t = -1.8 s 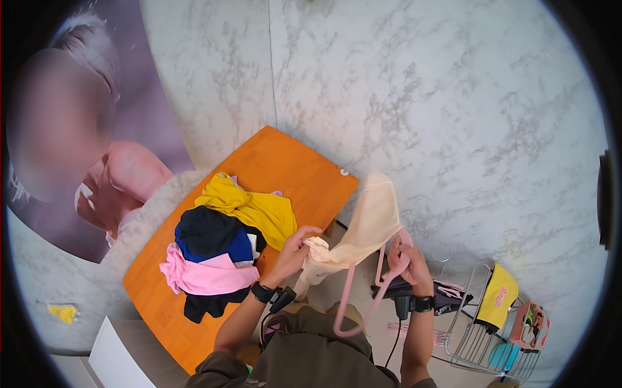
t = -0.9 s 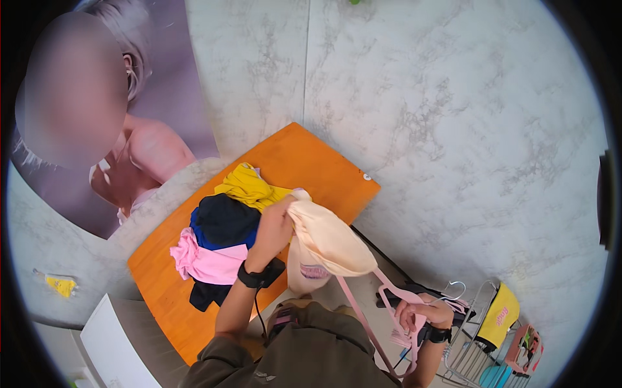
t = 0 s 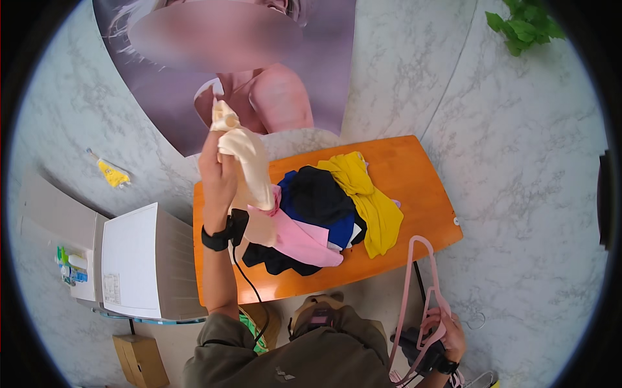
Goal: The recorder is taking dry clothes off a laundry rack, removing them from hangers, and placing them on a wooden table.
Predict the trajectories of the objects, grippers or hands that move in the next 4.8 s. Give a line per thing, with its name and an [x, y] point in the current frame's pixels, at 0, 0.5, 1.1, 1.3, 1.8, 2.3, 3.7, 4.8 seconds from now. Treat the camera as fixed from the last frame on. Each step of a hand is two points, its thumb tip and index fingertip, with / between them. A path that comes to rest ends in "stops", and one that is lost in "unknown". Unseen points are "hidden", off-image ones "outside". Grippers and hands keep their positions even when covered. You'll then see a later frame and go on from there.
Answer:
cream T-shirt: [249, 175] [267, 199] hidden hidden hidden hidden hidden [273, 206]
pink hanger: [420, 307] [450, 325] [422, 364] [422, 368] [411, 376] [408, 374] hidden hidden
left hand: [226, 145]/[234, 132] [293, 192]/[296, 176] [412, 305]/[422, 297] [386, 303]/[389, 299] [350, 287]/[348, 284] [360, 282]/[359, 279] [365, 284]/[364, 284] [348, 281]/[346, 280]
right hand: [445, 311]/[430, 313] [454, 329]/[450, 326] [432, 364]/[432, 364] [433, 370]/[432, 369] [423, 381]/[421, 378] [415, 375]/[412, 375] [418, 376]/[418, 378] [447, 367]/[447, 368]

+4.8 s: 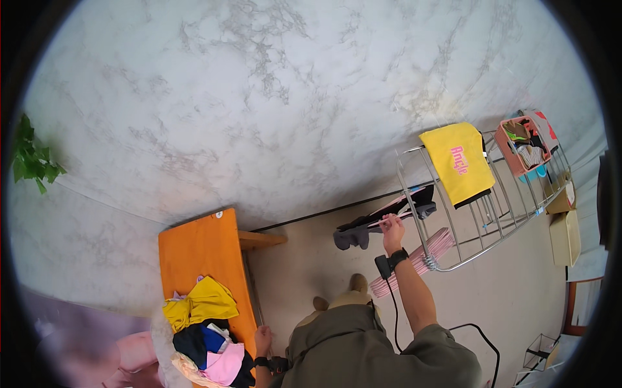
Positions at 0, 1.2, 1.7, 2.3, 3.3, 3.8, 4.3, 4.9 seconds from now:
dark gray T-shirt: [362, 233] [264, 289] [263, 277] [245, 277] [188, 317] [153, 315] [212, 289] [215, 287]
pink hanger: [389, 221] [265, 273] [268, 284] [302, 307] [281, 286] [273, 285] [315, 284] [347, 285]
left hand: [268, 330]/[269, 329] [227, 305]/[217, 292] [236, 317]/[238, 307] [231, 297]/[217, 282] [167, 318]/[160, 310] [112, 313]/[107, 309] [211, 295]/[204, 290] [216, 292]/[202, 284]
right hand: [390, 216]/[391, 216] [263, 272]/[269, 269] [281, 253]/[278, 243] [293, 282]/[291, 284] [295, 269]/[300, 273] [281, 268]/[278, 275] [329, 253]/[320, 259] [371, 265]/[361, 270]

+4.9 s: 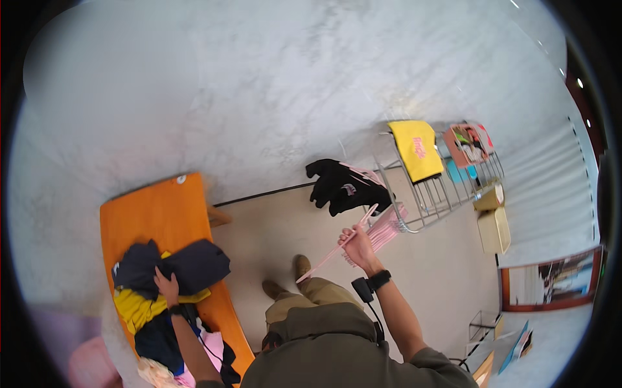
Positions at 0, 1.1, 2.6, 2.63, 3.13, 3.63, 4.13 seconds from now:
dark gray T-shirt: [173, 268] [160, 268] stops
black printed T-shirt: [346, 188] [346, 188] [346, 188] [346, 188] [346, 188] [330, 190] [316, 192]
pink hanger: [339, 244] [368, 230] hidden hidden hidden hidden hidden
pink hanger: [363, 175] [363, 175] [363, 175] [363, 175] [365, 177] [354, 171] [309, 189]
left hand: [173, 275]/[155, 266] [236, 274]/[231, 272] [242, 281]/[240, 278] [243, 282]/[241, 279] [242, 288]/[239, 286] [247, 303]/[245, 302] [255, 248]/[228, 234]
right hand: [361, 223]/[353, 228] [375, 212]/[369, 213] [371, 214]/[377, 213] [371, 214]/[378, 214] [362, 184]/[363, 184] [349, 170]/[348, 169] [298, 195]/[300, 192]

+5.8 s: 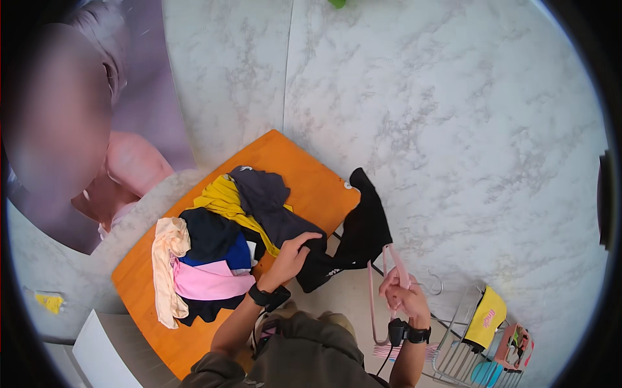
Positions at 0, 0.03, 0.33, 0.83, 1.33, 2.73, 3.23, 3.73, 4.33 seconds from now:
black printed T-shirt: [357, 236] [352, 237] [319, 264] [311, 265] [201, 280] [160, 293] [149, 282] stops
pink hanger: [389, 286] [386, 287] [375, 304] [385, 304] [370, 233] [358, 269] [385, 285] [408, 322] [405, 336]
left hand: [305, 251]/[317, 237] [303, 251]/[316, 235] [298, 241]/[298, 206] [278, 246]/[283, 236] [147, 277]/[147, 261] [171, 282]/[166, 281] [172, 260]/[166, 254] [271, 266]/[273, 260] [264, 284]/[263, 282]
right hand: [392, 287]/[393, 281] [389, 291]/[390, 285] [382, 322]/[375, 317] [396, 322]/[392, 321] [383, 276]/[383, 273] [358, 265]/[357, 252] [392, 283]/[398, 274] [423, 321]/[422, 318] [419, 334]/[418, 333]

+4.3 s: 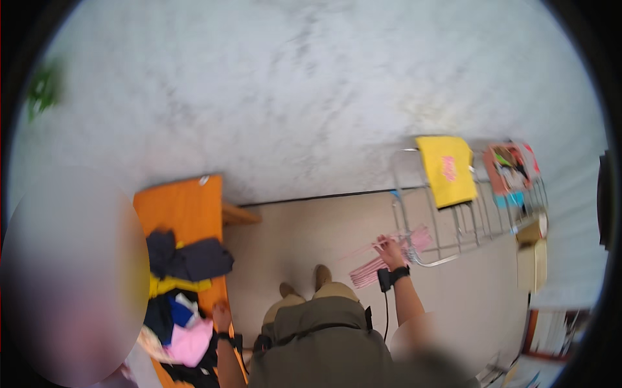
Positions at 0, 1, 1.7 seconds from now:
pink hanger: [377, 246] [368, 231] [381, 246]
left hand: [225, 308]/[224, 307] [253, 319]/[252, 317] [248, 319]/[247, 316]

